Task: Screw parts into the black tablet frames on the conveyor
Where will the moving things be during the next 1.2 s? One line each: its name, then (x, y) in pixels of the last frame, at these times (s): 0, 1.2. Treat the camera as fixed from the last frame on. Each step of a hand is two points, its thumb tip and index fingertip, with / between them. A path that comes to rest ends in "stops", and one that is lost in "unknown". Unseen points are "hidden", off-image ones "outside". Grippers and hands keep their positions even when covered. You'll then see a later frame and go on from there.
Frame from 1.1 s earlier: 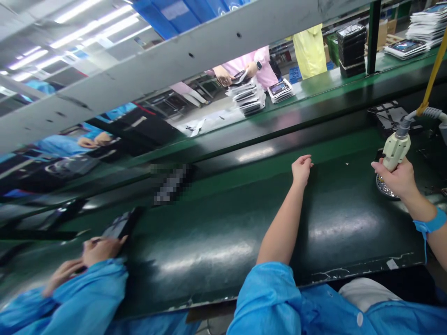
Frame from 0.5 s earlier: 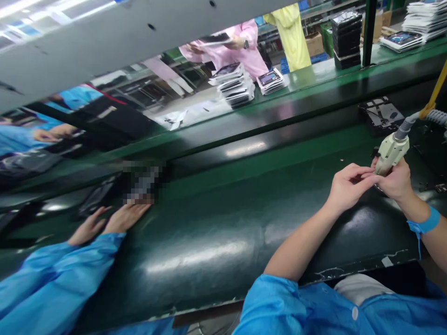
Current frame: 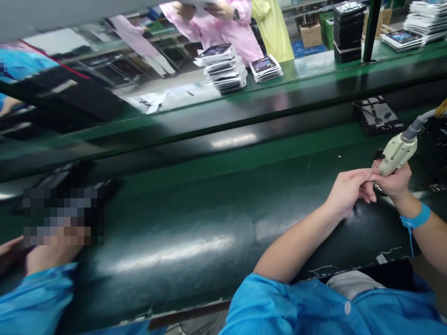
pale green electric screwdriver: (396, 154) (395, 164)
left hand: (376, 169)/(382, 177) (385, 183)/(385, 159)
right hand: (362, 175)/(376, 168) (415, 162)/(373, 171)

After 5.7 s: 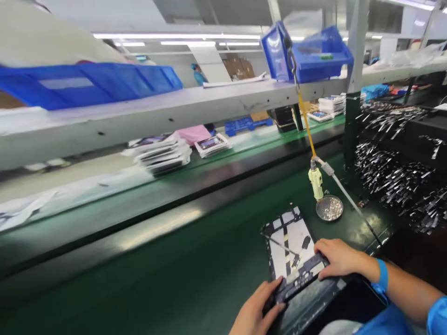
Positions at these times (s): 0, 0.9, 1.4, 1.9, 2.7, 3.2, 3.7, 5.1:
pale green electric screwdriver: (316, 181) (325, 177) (315, 209) (317, 213) (311, 210) (317, 216) (324, 206) (324, 185)
black tablet frame: (293, 251) (289, 253) (270, 256) (270, 256) (270, 256) (270, 256) (270, 256) (287, 248)
left hand: (280, 304)/(283, 282) (271, 278)/(281, 277) (289, 255)/(293, 250) (322, 264)/(312, 237) (319, 253)/(312, 233) (281, 247)/(281, 237) (257, 254)/(268, 276) (263, 244)/(269, 245)
right hand: (320, 284)/(316, 257) (314, 191)/(321, 183) (312, 235)/(308, 230) (315, 251)/(309, 244) (308, 246)/(308, 247) (312, 242)/(309, 241) (305, 230)/(313, 229) (308, 199)/(309, 191)

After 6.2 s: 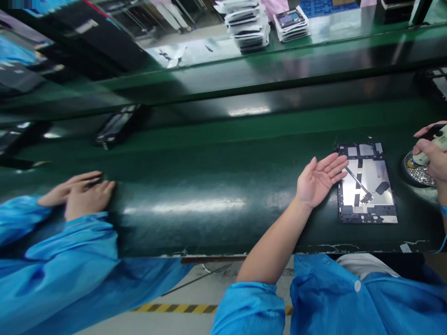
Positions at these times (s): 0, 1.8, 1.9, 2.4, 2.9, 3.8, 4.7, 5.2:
pale green electric screwdriver: (436, 145) (439, 147) outside outside outside hidden hidden hidden
left hand: (318, 152)/(336, 157) (249, 242)/(254, 261) (255, 248)/(259, 260) (399, 204)/(390, 162) outside/(442, 145) (393, 186)/(392, 180) (237, 242)/(249, 257) (257, 270)/(260, 274)
right hand: (416, 144)/(429, 133) (423, 144)/(441, 130) (426, 150)/(433, 135) outside/(437, 148) outside/(435, 166) unknown

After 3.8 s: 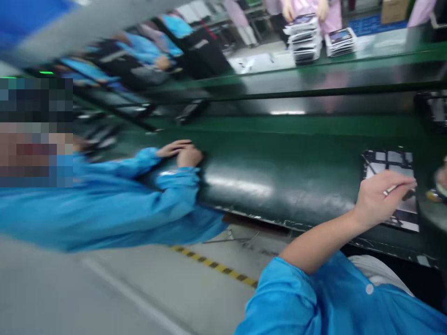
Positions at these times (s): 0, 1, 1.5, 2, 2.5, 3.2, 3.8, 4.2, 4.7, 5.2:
black tablet frame: (390, 186) (390, 186) (390, 186) (390, 186) (385, 186) (387, 183) (384, 178) (391, 161) stops
left hand: (411, 184)/(412, 181) (265, 213)/(271, 230) (277, 239)/(277, 246) (292, 189)/(307, 183) (383, 206)/(389, 200) (377, 224)/(386, 222) (373, 213)/(385, 212) (385, 194)/(391, 193) (386, 191)/(387, 194) (384, 191)/(388, 192)

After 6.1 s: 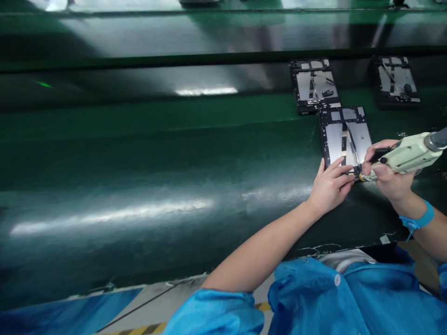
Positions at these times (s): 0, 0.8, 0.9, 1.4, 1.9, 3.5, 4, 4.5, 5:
pale green electric screwdriver: (409, 155) (444, 127) (444, 127) (440, 128) (404, 154) outside (416, 152) (410, 151) (426, 143)
black tablet frame: (346, 141) (348, 145) (347, 145) (348, 146) (348, 143) (341, 143) (207, 50) (178, 73) (163, 86)
black tablet frame: (315, 85) (315, 85) (315, 85) (315, 85) (315, 85) (315, 85) (315, 85) (315, 85) (246, 70)
left hand: (351, 181)/(354, 180) (349, 182)/(351, 182) (349, 182)/(351, 182) (349, 183)/(352, 180) (354, 186)/(356, 174) (293, 141)/(287, 141) (201, 104)/(197, 102) unknown
right hand: (372, 166)/(374, 152) (412, 128)/(416, 128) (411, 127)/(415, 128) (411, 127)/(418, 126) (369, 162)/(375, 148) (423, 132)/(424, 134) (418, 134)/(420, 138) (410, 135)/(413, 137) (412, 135)/(414, 136)

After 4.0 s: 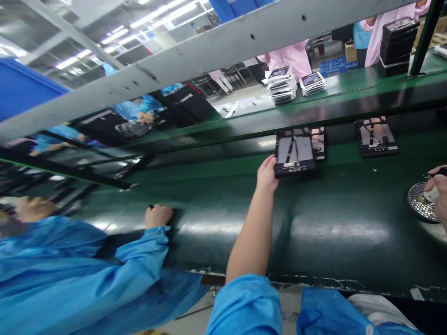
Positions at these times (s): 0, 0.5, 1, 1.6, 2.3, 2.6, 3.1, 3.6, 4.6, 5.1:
pale green electric screwdriver: (434, 191) (430, 189) (445, 182) outside outside outside outside outside outside outside
black tablet frame: (295, 152) (282, 155) (273, 157) stops
black tablet frame: (316, 143) (316, 143) (304, 142) (368, 199) (378, 206) (377, 207) (375, 208) (375, 205) (377, 187) (378, 186)
right hand: (431, 174)/(437, 177) (426, 175)/(431, 177) (427, 175)/(432, 175) (430, 170)/(433, 173) (427, 167)/(433, 172) (427, 168)/(432, 173) (429, 168)/(434, 175) (427, 168)/(432, 174) (424, 168)/(429, 168) (418, 169)/(426, 170)

